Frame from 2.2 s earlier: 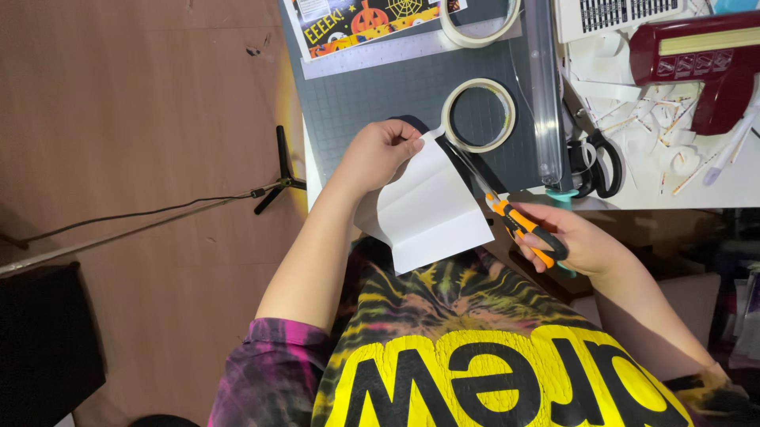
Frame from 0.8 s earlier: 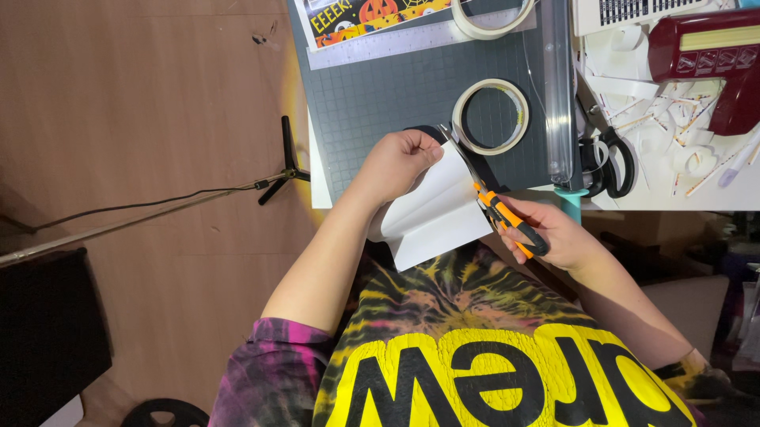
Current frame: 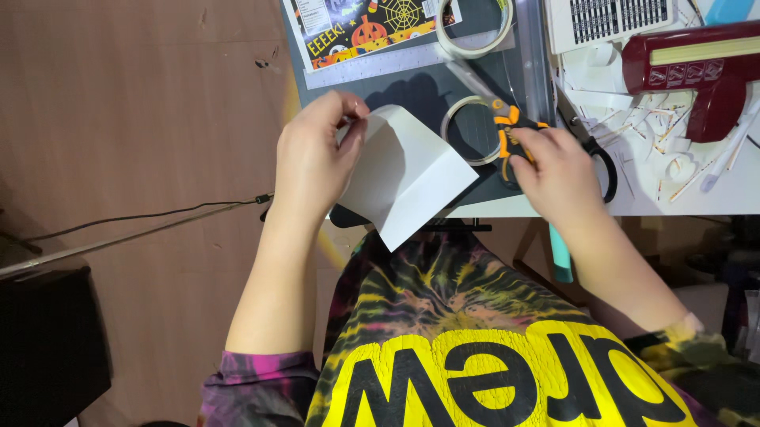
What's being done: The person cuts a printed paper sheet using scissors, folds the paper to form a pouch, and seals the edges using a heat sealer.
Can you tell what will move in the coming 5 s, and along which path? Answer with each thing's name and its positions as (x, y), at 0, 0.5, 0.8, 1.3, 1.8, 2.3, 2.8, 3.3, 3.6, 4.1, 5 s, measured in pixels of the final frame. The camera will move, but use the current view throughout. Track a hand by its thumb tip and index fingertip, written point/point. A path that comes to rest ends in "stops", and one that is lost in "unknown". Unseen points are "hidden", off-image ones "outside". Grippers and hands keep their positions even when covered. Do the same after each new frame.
red Halloween printed paper sheet with white back: (404, 172) (391, 184) (388, 187) (399, 169) (394, 163) (403, 146) (399, 145) (400, 150) (405, 141) (401, 143) (413, 140)
orange and black scissors: (505, 116) (484, 113) (639, 79) (614, 102) (611, 109) stops
thin roll of white tape: (474, 130) (473, 133) (611, 92) (605, 111) (595, 114) stops
left hand: (359, 126)/(361, 118) (356, 158)/(363, 161) (408, 181)/(410, 182) (418, 231)/(415, 215) (349, 211)/(290, 191) (413, 230)/(404, 222) (407, 223)/(406, 213) (410, 219)/(389, 208) (418, 222)/(396, 213) (413, 212)/(392, 203) (415, 208)/(405, 204)
right hand: (512, 155)/(514, 131) (471, 164)/(477, 154) (583, 123)/(593, 122) (571, 141)/(589, 125) (418, 223)/(418, 208) (416, 208)/(414, 203) (423, 211)/(419, 210) (423, 213)/(422, 216) (425, 210)/(423, 213) (434, 208)/(426, 208) (431, 206)/(424, 206)

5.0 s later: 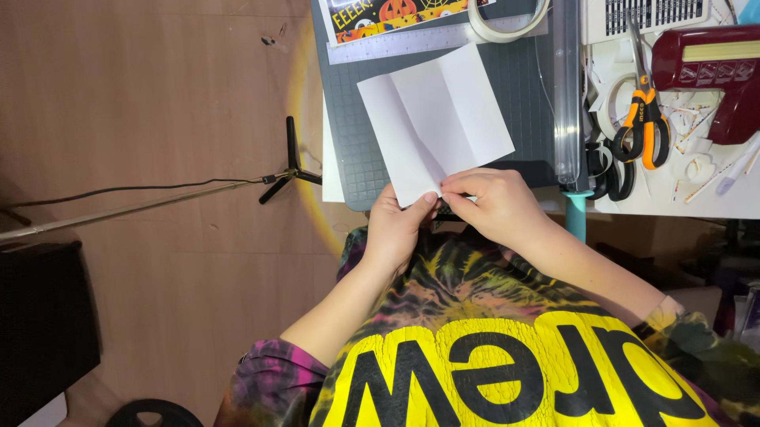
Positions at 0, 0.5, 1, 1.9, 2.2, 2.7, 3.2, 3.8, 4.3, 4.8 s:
red Halloween printed paper sheet with white back: (436, 122) (441, 122) (442, 123) (421, 137) (422, 137) (421, 136) (421, 136) (433, 133) stops
left hand: (433, 193)/(422, 189) (437, 195)/(422, 190) (435, 197)/(423, 191) (377, 188)/(347, 164) (380, 189)/(355, 163) (297, 165)/(307, 186) (323, 167)/(318, 146) (384, 160)/(394, 126) (398, 173)/(394, 126) (407, 171)/(394, 123)
right hand: (450, 192)/(443, 192) (448, 193)/(445, 195) (452, 193)/(445, 196) (656, 134)/(662, 112) (440, 176)/(436, 171) (422, 171)/(422, 161) (427, 170)/(425, 161) (433, 157)/(426, 127) (422, 169)/(426, 127) (411, 193)/(418, 130)

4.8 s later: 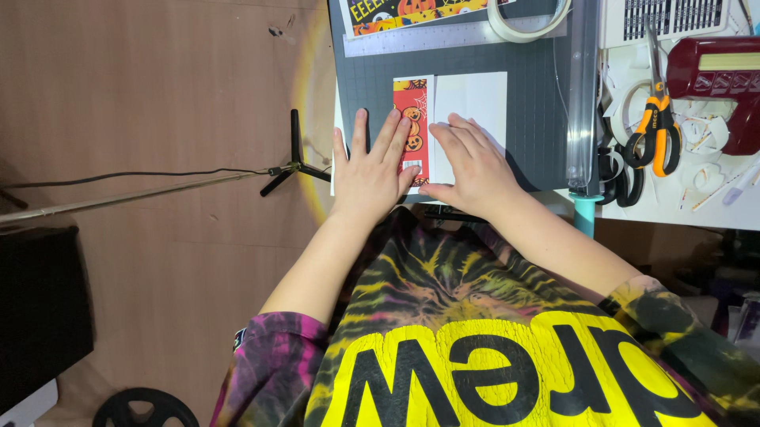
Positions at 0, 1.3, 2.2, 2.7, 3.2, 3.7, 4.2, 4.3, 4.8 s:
left hand: (417, 169)/(407, 119) (407, 190)/(401, 151) (471, 199)/(495, 169) stops
right hand: (421, 190)/(431, 127) (494, 177)/(495, 162) (505, 176)/(507, 180) (511, 174)/(511, 170) (503, 175)/(515, 185) (534, 159)/(535, 163) (505, 182)/(511, 185) (506, 178)/(511, 183) (508, 166)/(516, 169)

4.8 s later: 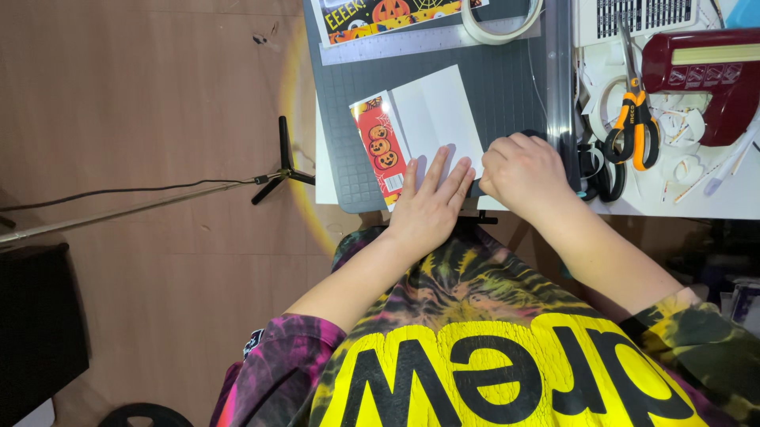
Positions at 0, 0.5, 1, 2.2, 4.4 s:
right hand: (488, 164)/(496, 167) (489, 163)/(487, 161) (487, 164)/(490, 165) (486, 170)/(485, 165) (735, 42)/(744, 43)

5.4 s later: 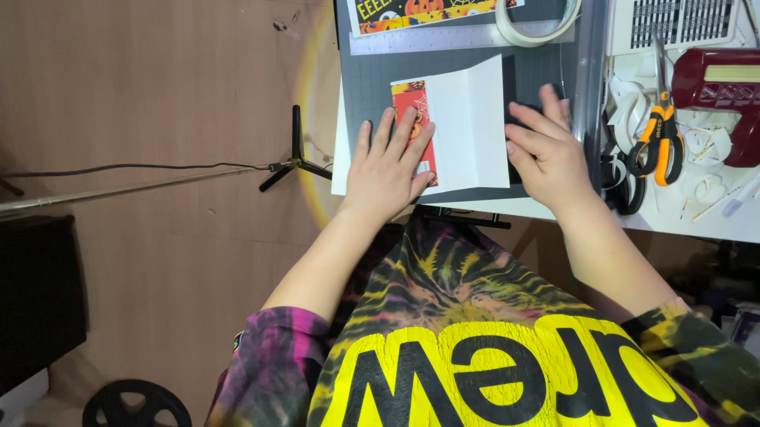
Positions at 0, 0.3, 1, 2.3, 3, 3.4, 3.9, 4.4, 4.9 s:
left hand: (433, 172)/(431, 127) (441, 169)/(440, 122) (438, 171)/(434, 117) (438, 168)/(451, 126) stops
right hand: (505, 142)/(502, 130) (473, 140)/(472, 113) (471, 147)/(459, 117) (468, 151)/(453, 122) (451, 118)/(440, 77) (460, 110)/(465, 63) (469, 105)/(471, 68) (492, 184)/(478, 162) (482, 155)/(475, 128)

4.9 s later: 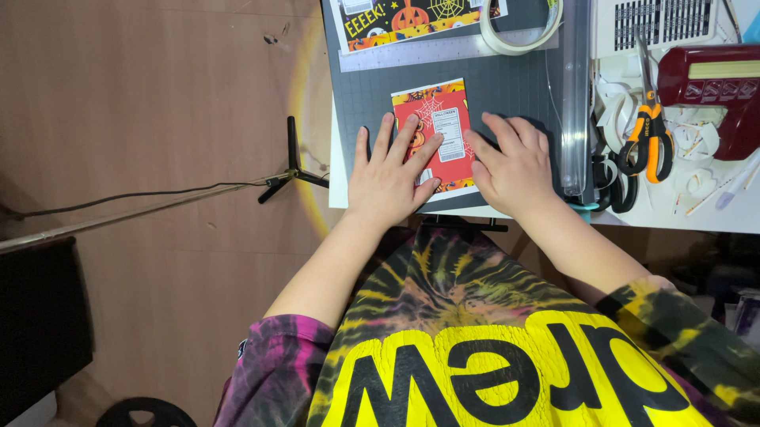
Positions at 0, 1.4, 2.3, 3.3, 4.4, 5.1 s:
red Halloween printed paper sheet with white back: (435, 140) (434, 140) (434, 138) (443, 156) (455, 138) (458, 152)
left hand: (438, 180)/(441, 135) (453, 181)/(449, 134) (437, 232)/(447, 193) (468, 215)/(463, 167) (436, 176)/(417, 114) (436, 206)/(432, 164)
right hand: (475, 161)/(467, 135) (469, 208)/(476, 167) (437, 156)/(436, 111) (491, 159)/(475, 149) (490, 136)/(499, 112) (448, 164)/(466, 101)

